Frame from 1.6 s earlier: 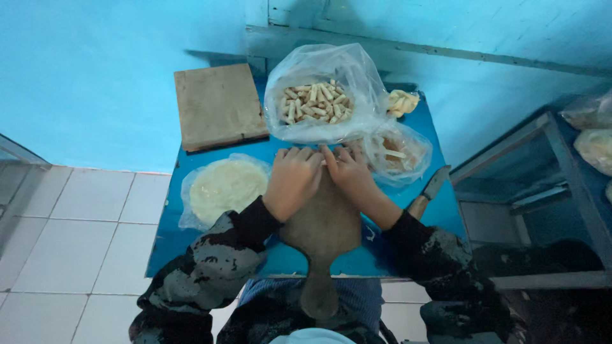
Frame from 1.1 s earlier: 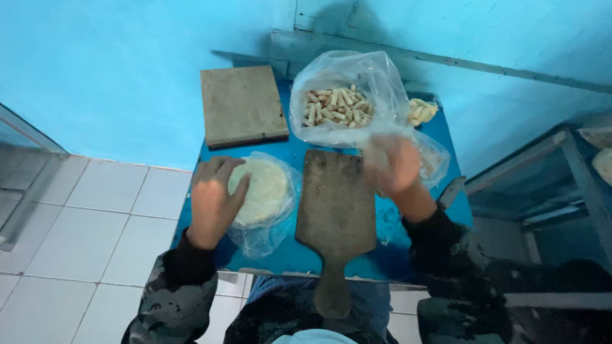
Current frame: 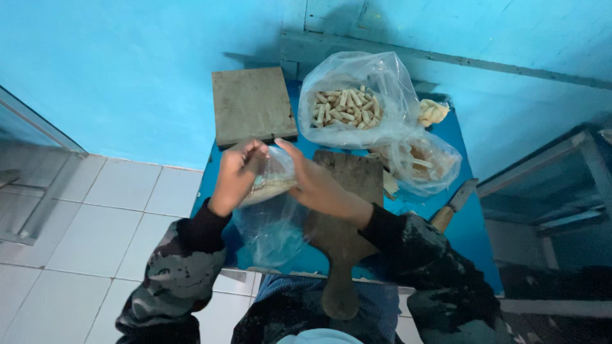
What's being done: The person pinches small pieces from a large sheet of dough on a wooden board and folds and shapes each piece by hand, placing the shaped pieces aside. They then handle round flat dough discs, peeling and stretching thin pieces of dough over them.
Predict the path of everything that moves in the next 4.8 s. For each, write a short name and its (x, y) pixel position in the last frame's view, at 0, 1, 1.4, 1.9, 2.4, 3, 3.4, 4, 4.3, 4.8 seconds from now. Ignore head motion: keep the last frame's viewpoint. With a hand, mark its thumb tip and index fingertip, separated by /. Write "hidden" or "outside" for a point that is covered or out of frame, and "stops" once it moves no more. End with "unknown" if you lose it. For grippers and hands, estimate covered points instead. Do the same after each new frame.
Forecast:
clear plastic wrapper bag: (270, 212) (297, 209) (282, 196) (264, 180) (315, 202) (317, 195) (318, 200) (295, 205) (288, 202) (290, 218)
stack of round dough wrappers: (268, 182) (273, 206) (254, 200) (254, 200) (254, 200) (270, 215) (270, 223) (313, 239) (434, 212) (442, 222)
left hand: (267, 148)/(267, 151) (273, 207)/(268, 178) (296, 196)/(293, 191) (328, 181)/(332, 176) (299, 208)/(299, 193) (243, 164)/(243, 170) (236, 173)/(240, 180) (225, 161)/(223, 163) (208, 168)/(208, 165) (250, 173)/(243, 164)
right hand: (285, 189)/(284, 139) (366, 207)/(394, 163) (324, 251)/(323, 240) (319, 219)/(303, 204) (282, 210)/(263, 191) (273, 202)/(250, 176) (282, 209)/(256, 187) (353, 235)/(352, 234) (455, 217)/(509, 188) (461, 222)/(517, 198)

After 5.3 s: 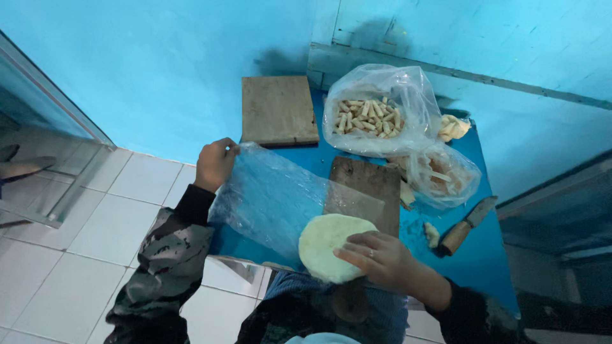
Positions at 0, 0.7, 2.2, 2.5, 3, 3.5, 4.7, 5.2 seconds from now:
clear plastic wrapper bag: (282, 203) (288, 217) (277, 177) stops
stack of round dough wrappers: (335, 247) (438, 263) (367, 184) (354, 180) (355, 186) (354, 192) stops
left hand: (242, 138)/(243, 142) (294, 234)/(283, 189) (348, 182)/(365, 182) (328, 177)/(350, 177) (334, 216)/(352, 184) (347, 236)/(360, 196) (348, 233)/(358, 194) (352, 224)/(360, 195)
right hand: (353, 264)/(339, 248) (463, 271)/(507, 259) (370, 226)/(374, 204) (344, 234)/(362, 203) (353, 224)/(367, 196) (349, 232)/(369, 200) (361, 223)/(370, 193) (364, 220)/(375, 189)

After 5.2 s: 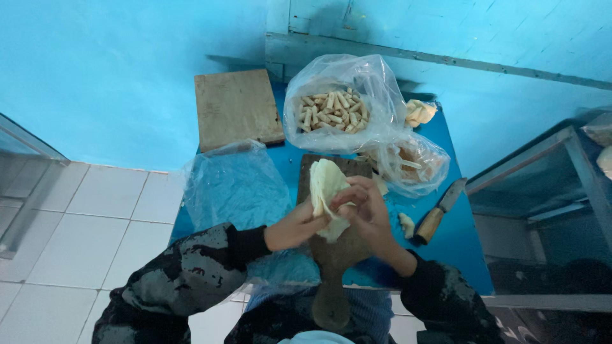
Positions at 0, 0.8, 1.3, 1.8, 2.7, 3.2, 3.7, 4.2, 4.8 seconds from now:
stack of round dough wrappers: (327, 191) (329, 194) (297, 176) (261, 222) stops
thin round dough wrapper: hidden hidden (352, 183) (388, 212) (347, 257) (332, 238) (345, 250) (341, 256) (345, 258)
thin round dough wrapper: hidden hidden (352, 183) (388, 212) (347, 257) (332, 238) (352, 253) (346, 256) (351, 259)
left hand: (329, 220)/(335, 189) (331, 213)/(323, 193) (283, 165)/(290, 155) (259, 197)/(263, 189) (357, 259)/(347, 248) (327, 229)/(329, 222) (340, 249)/(333, 242) (344, 244)/(339, 231) (352, 261)/(345, 245)
right hand: (340, 215)/(348, 182) (329, 210)/(349, 171) (371, 190)/(388, 158) (411, 192)/(424, 166) (361, 253)/(382, 224) (386, 248)/(389, 224) (372, 247)/(393, 225) (357, 258)/(376, 228) (363, 260)/(388, 237)

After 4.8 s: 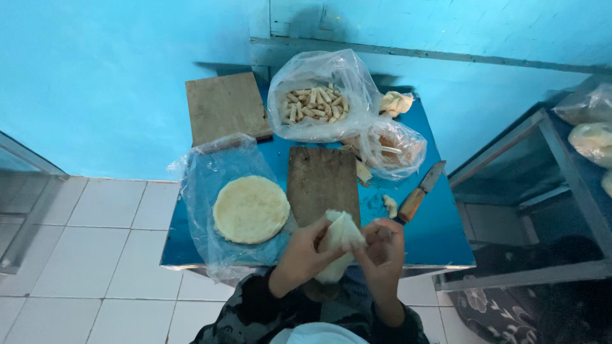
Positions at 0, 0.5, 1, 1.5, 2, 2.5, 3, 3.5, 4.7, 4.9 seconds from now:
thin round dough wrapper: (337, 244) (333, 251) (329, 251) (331, 248) (329, 245) (324, 242) (309, 232) (268, 213) (336, 241) (330, 213)
thin round dough wrapper: (342, 244) (340, 251) (338, 251) (349, 242) (346, 244) (357, 241) (356, 245) (396, 239) (383, 212) (383, 212)
left hand: (343, 246)/(337, 232) (336, 244)/(330, 237) (326, 231)/(328, 230) (320, 233)/(317, 227) (334, 240)/(330, 235) (308, 229)/(306, 227) (287, 214)/(288, 212) (264, 201)/(267, 197) (329, 223)/(329, 213) (320, 186)/(315, 178)
right hand: (353, 244)/(376, 221) (352, 244)/(370, 215) (353, 247)/(372, 220) (363, 238)/(385, 217) (351, 252)/(373, 217) (371, 239)/(391, 215) (377, 240)/(388, 216) (405, 235)/(416, 217) (368, 218)/(371, 187) (348, 194)/(342, 165)

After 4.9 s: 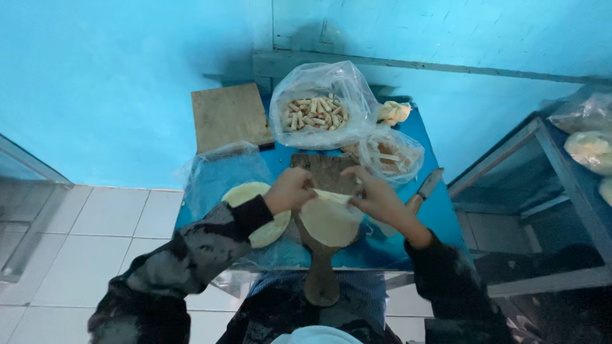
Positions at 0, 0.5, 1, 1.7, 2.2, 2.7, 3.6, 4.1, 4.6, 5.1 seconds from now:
thin round dough wrapper: (330, 218) (325, 202) (322, 216) (322, 216) (322, 216) hidden hidden hidden hidden hidden
thin round dough wrapper: (384, 226) (384, 226) (351, 206) (331, 177) (324, 193) (324, 200) stops
thin round dough wrapper: hidden hidden hidden hidden hidden hidden (255, 208) (264, 217) (256, 208) (240, 198)
left hand: (321, 194)/(316, 185) (317, 183)/(319, 170) (350, 210)/(354, 195) (315, 162)/(312, 159) (310, 224)/(315, 209) (308, 225)/(306, 218) (283, 227)/(273, 223) (263, 216)/(262, 213) (271, 217)/(263, 213) (227, 191)/(223, 198)
right hand: (348, 201)/(343, 172) (344, 176)/(346, 155) (362, 207)/(350, 162) (361, 167)/(360, 144) (346, 218)/(338, 205) (362, 232)/(339, 211) (311, 239)/(287, 221) (300, 239)/(277, 221) (301, 237)/(280, 209) (297, 238)/(272, 211)

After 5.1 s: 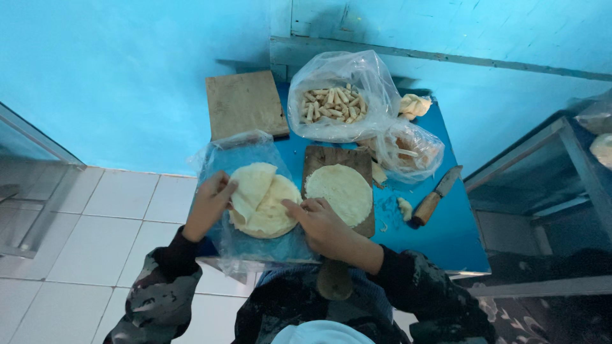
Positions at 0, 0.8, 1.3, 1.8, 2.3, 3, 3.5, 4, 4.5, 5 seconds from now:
thin round dough wrapper: (251, 187) (250, 187) (211, 173) (321, 192) (339, 230) (331, 234) (353, 239) (346, 238) (351, 243) (342, 250)
left hand: (239, 180)/(234, 186) (236, 164)/(234, 168) (181, 148)/(183, 145) (318, 243)/(323, 226) (340, 236)/(341, 219) (339, 242)/(337, 242) (358, 252)/(356, 251) (348, 255)/(346, 253) (343, 255)/(340, 255) (336, 241)/(338, 227)
right hand: (307, 230)/(283, 202) (293, 234)/(269, 218) (294, 228)/(266, 202) (342, 200)/(355, 167) (346, 251)/(364, 217) (344, 259)/(376, 221) (364, 254)/(395, 222) (354, 249)/(383, 210) (360, 249)/(381, 216) (363, 251)/(381, 229)

